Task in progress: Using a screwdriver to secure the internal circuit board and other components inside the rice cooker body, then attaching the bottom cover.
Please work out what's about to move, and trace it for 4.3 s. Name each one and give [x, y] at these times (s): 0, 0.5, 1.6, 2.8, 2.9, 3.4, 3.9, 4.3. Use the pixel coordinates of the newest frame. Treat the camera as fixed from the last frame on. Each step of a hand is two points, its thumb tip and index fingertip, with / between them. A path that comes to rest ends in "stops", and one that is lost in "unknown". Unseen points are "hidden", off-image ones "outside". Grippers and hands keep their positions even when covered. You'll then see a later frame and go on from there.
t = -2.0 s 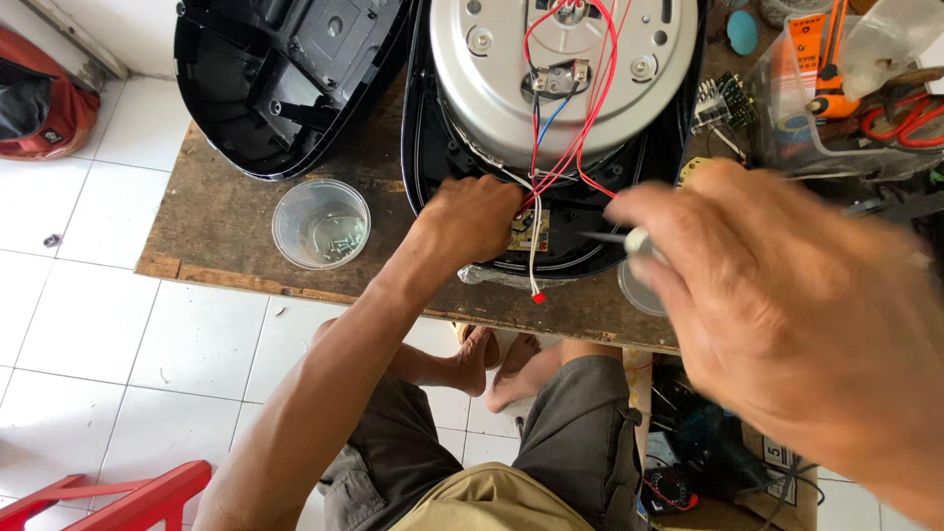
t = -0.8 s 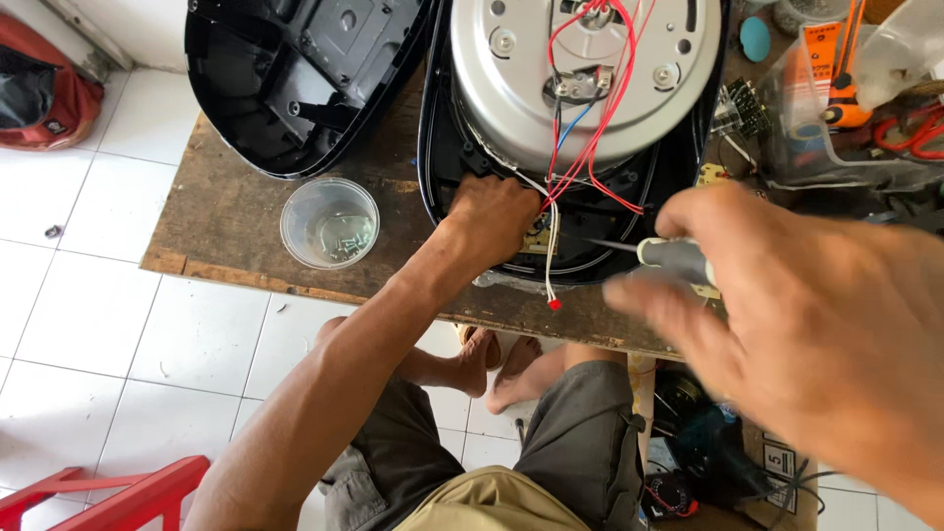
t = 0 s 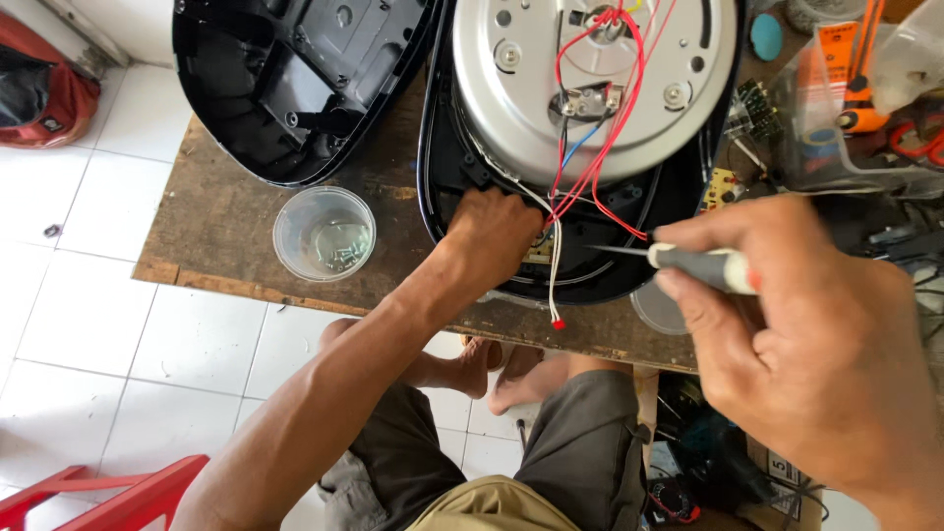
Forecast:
long screwdriver with grey and cream handle and orange cap: [667, 257] [672, 269] [754, 392] [463, 318] [464, 327] [444, 322] [450, 332] [532, 417]
clear plastic cup of screws: [325, 235] [325, 235] [325, 235] [321, 241] [322, 242] [344, 243] [362, 222] [382, 226]
small rectangular circuit board with wires: [540, 245] [537, 246] [536, 254] [519, 245] stops
left hand: [512, 236]/[521, 239] [509, 237]/[519, 239] [512, 255]/[512, 253] [329, 283]/[259, 238] [325, 283]/[269, 236] [344, 297]/[296, 239] [358, 267]/[366, 225] [356, 235]/[383, 233]
right hand: [672, 281]/[690, 240] [669, 303]/[675, 231] [859, 347]/[788, 364] [379, 292]/[357, 273] [380, 293]/[360, 275] [381, 275]/[369, 258] [386, 278]/[376, 262] [465, 355]/[457, 327]

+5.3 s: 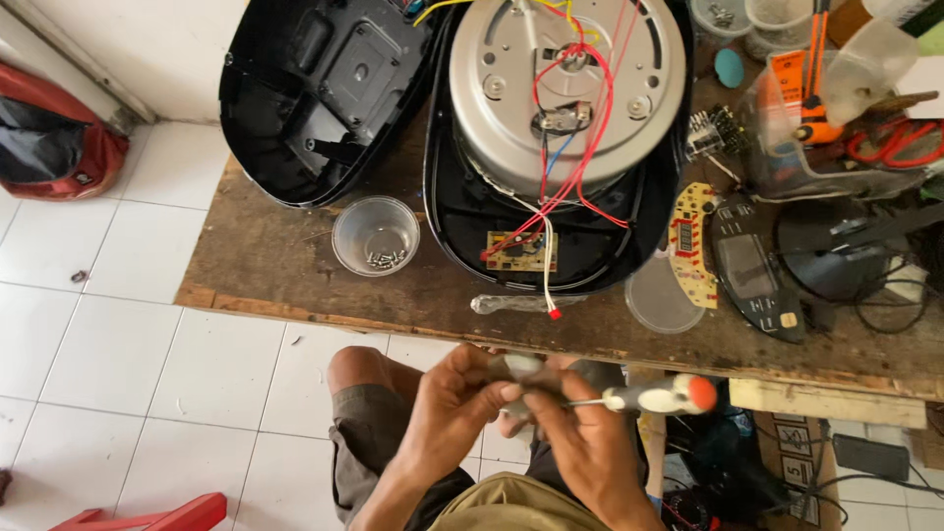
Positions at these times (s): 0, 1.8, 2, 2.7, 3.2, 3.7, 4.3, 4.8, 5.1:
long screwdriver with grey and cream handle and orange cap: [627, 398] hidden [735, 355] [488, 344] [556, 324] [603, 300] [694, 268] [720, 260] [718, 270]
clear plastic cup of screws: [376, 236] [400, 264] [403, 264] [406, 271] [397, 245] [385, 239] stops
small silver screw: hidden hidden hidden hidden [376, 266] [368, 245] [437, 233] [454, 228] [472, 224]
left hand: [511, 387]/[498, 378] [370, 291]/[360, 278] [372, 293]/[364, 281] [374, 298]/[366, 288] [367, 274]/[354, 261] [352, 247]/[358, 221] [427, 234]/[437, 217] [447, 231]/[457, 227] [425, 234]/[441, 211]

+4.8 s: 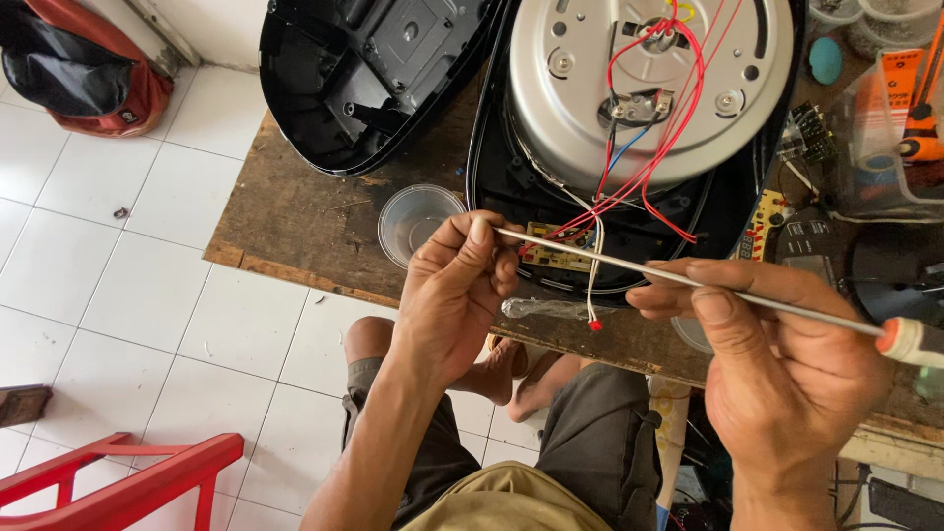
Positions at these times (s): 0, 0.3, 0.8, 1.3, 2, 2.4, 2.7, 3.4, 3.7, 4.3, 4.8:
long screwdriver with grey and cream handle and orange cap: [811, 314] [806, 324] [697, 341] [667, 319] [644, 302] [662, 300] [756, 328] [838, 324] [846, 331] [807, 311] [762, 317]
small silver screw: [493, 229] [514, 227] hidden hidden hidden hidden hidden [593, 247] [594, 249] [575, 249] hidden
left hand: [484, 228]/[495, 224] [460, 231]/[480, 204] [499, 262]/[486, 218] [499, 262]/[486, 219] [501, 261]/[486, 219] [506, 241]/[492, 195] [504, 221]/[531, 195] [524, 235]/[529, 235] [520, 224]/[525, 230] [527, 235]/[530, 235] [528, 242]/[533, 235]
right hand: [702, 291]/[694, 271] [740, 302]/[734, 278] [615, 305]/[606, 286] [597, 286]/[590, 271] [584, 278]/[579, 266] [594, 275]/[591, 265] [649, 293]/[636, 280] [772, 306]/[771, 292] [779, 311]/[776, 296] [738, 295]/[732, 282] [655, 283]/[643, 271]

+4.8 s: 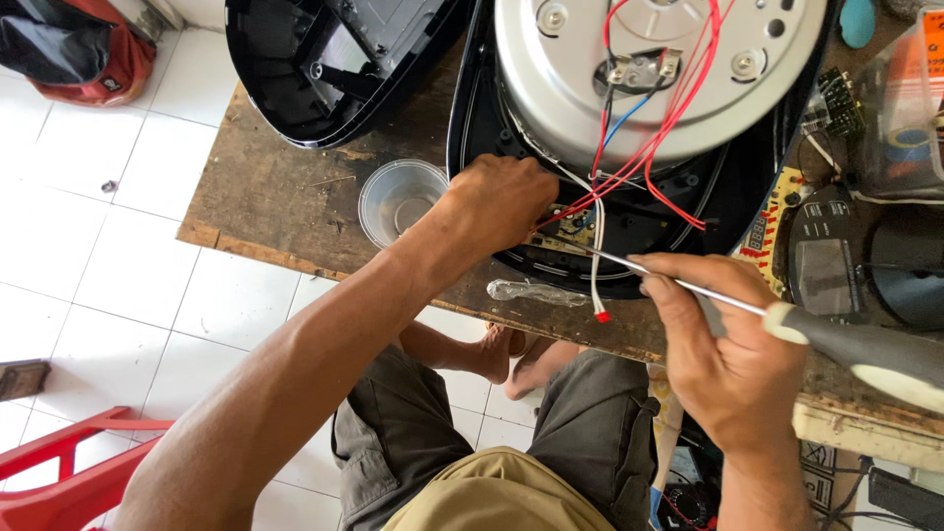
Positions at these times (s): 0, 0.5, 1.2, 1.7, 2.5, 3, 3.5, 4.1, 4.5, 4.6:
long screwdriver with grey and cream handle and orange cap: [776, 319] [707, 311] [680, 331] [673, 324] [666, 306] [666, 303] [674, 314] [766, 299] stops
left hand: [522, 223]/[528, 216] [534, 215]/[533, 211] [530, 214]/[531, 209] [525, 226]/[529, 213] [518, 207]/[521, 219] [526, 204]/[540, 212] [530, 201]/[526, 213] [504, 207]/[517, 205] [503, 221]/[510, 208] [511, 217]/[512, 203]
right hand: [656, 277]/[644, 263] [614, 268]/[608, 257] [598, 278]/[591, 274] [596, 274]/[589, 272] [590, 266]/[584, 260] [588, 266]/[583, 259] [596, 270]/[584, 266] [691, 283]/[691, 268] [704, 286]/[708, 266] [704, 286]/[710, 268]

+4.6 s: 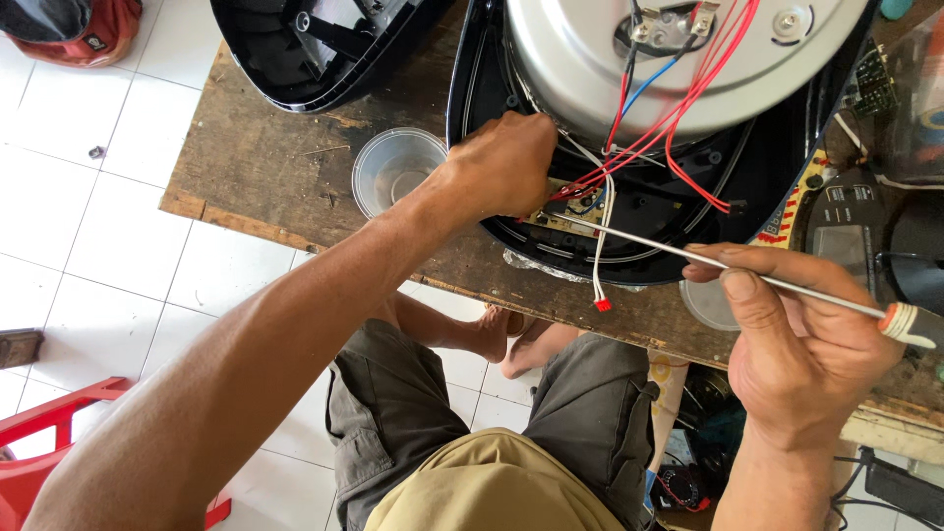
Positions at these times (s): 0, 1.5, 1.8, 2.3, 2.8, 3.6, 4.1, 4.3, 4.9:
long screwdriver with grey and cream handle and orange cap: [804, 291] [820, 297] [820, 286] [836, 274] [876, 299] [791, 272] [744, 261] [764, 295] [722, 274]
small rectangular circuit board with wires: [568, 208] [568, 190] [578, 160] [581, 176] [569, 196] [600, 215] hidden hidden hidden
left hand: [519, 193]/[521, 178] [477, 210]/[533, 181] [550, 184]/[574, 131] [562, 186]/[571, 185] [531, 187]/[537, 165] [604, 198]/[615, 190] [630, 231]/[652, 234] [648, 233]/[656, 236] [630, 220]/[642, 228]
right hand: [730, 274]/[737, 254] [771, 287]/[762, 269] [790, 300]/[793, 267] [802, 287]/[799, 250] [890, 308]/[874, 277] [693, 246]/[688, 240] [651, 236]/[674, 245] [680, 336]/[878, 202] [691, 286]/[739, 247]

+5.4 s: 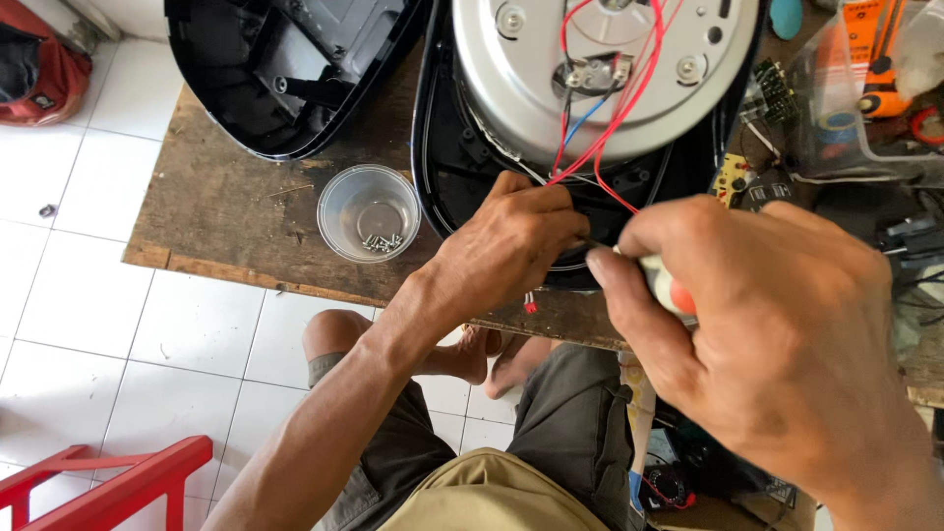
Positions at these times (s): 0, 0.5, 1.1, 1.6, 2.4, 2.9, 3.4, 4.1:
long screwdriver with grey and cream handle and orange cap: [649, 271] [642, 261] [635, 264] [723, 277] [710, 262] [708, 261] [709, 265] [757, 298]
left hand: [565, 235]/[581, 242] [567, 232]/[585, 239] [565, 236]/[568, 244] [457, 219]/[470, 218] [498, 224]/[475, 208] [470, 224]/[474, 213] [463, 223]/[470, 212] [458, 222]/[471, 210]
right hand: [602, 259]/[649, 246] [623, 282]/[660, 231] [575, 261]/[591, 261] [637, 261]/[630, 262] [629, 249]/[619, 253] [629, 246]/[620, 250] [629, 249]/[619, 253] [652, 263]/[630, 268]

